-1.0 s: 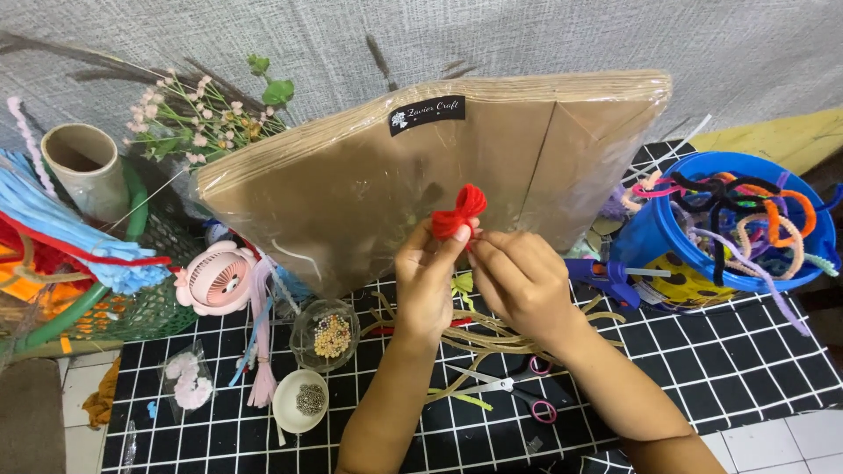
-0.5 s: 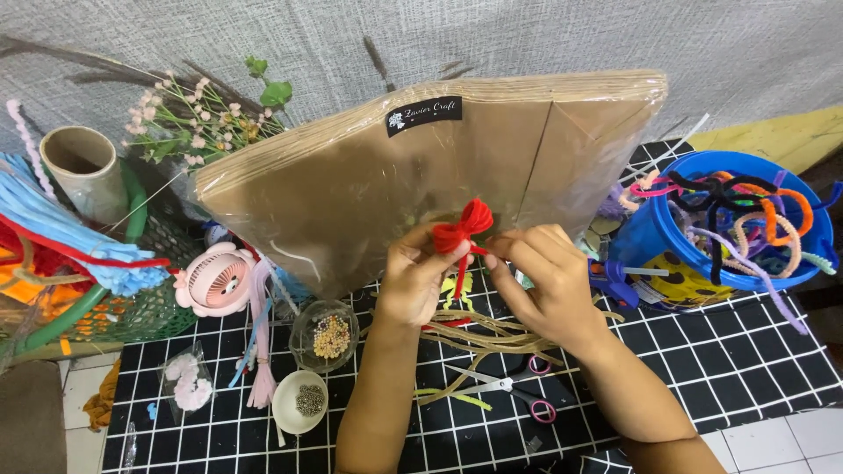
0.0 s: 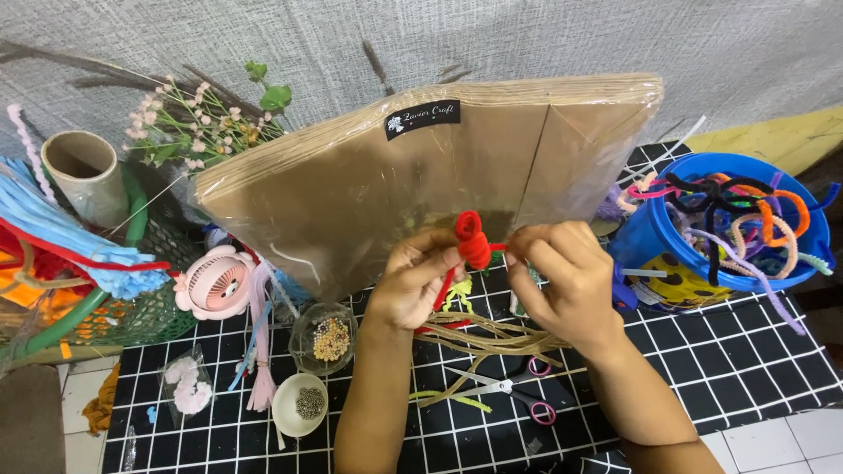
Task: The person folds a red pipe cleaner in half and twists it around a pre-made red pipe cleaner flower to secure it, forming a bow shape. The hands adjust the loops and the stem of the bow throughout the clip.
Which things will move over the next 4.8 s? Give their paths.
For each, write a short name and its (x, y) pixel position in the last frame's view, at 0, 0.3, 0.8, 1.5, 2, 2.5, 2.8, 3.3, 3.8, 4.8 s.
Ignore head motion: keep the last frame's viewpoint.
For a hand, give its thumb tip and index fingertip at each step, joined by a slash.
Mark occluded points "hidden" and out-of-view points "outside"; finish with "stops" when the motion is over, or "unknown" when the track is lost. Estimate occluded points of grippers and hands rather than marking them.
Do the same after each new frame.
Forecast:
red pipe cleaner bow: (472, 244) (473, 238) (467, 235) (470, 265) (466, 265) (476, 264) (476, 257) (463, 251) (471, 258) (480, 261)
left hand: (462, 250)/(463, 232) (466, 253)/(470, 234) (471, 253)/(470, 217) (462, 262)/(473, 245) (457, 255)/(477, 228) (472, 263)/(476, 231) (471, 254)/(471, 220) (445, 248)/(451, 226) (475, 269)/(474, 245) (483, 268)/(480, 256)
right hand: (516, 249)/(510, 263) (488, 260)/(490, 258) (485, 253)/(477, 256) (485, 267)/(479, 267) (492, 281)/(481, 278) (501, 295)/(488, 285) (495, 275)/(488, 271) (504, 308)/(478, 257) (492, 259)/(486, 256) (493, 248)/(493, 235)

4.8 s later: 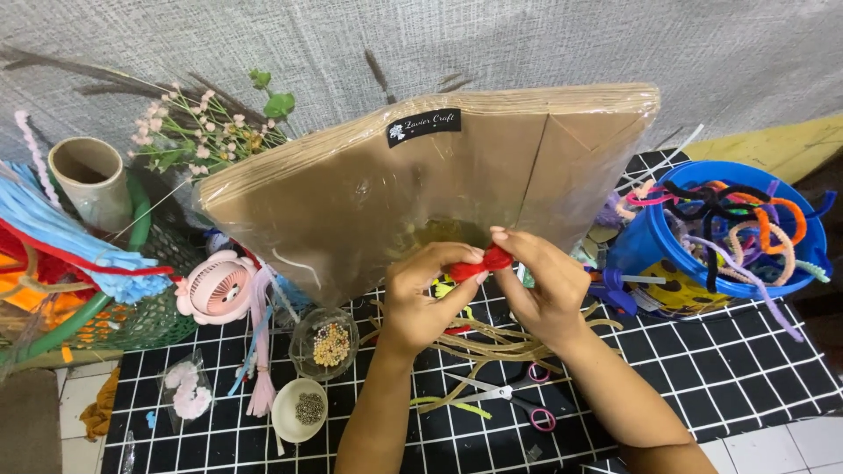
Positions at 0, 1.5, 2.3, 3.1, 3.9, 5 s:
red pipe cleaner bow: (479, 266) (470, 242) (456, 261) (466, 251) (487, 244) (478, 266)
left hand: (482, 273)/(480, 261) (470, 257)/(448, 224) (460, 273)/(450, 230) (461, 268)/(453, 230) (471, 261)/(479, 267) (468, 272)/(462, 255)
right hand: (493, 254)/(492, 240) (473, 266)/(487, 252) (474, 274)/(469, 271) (482, 273)/(507, 230) (491, 271)/(510, 220) (494, 261)/(480, 250)

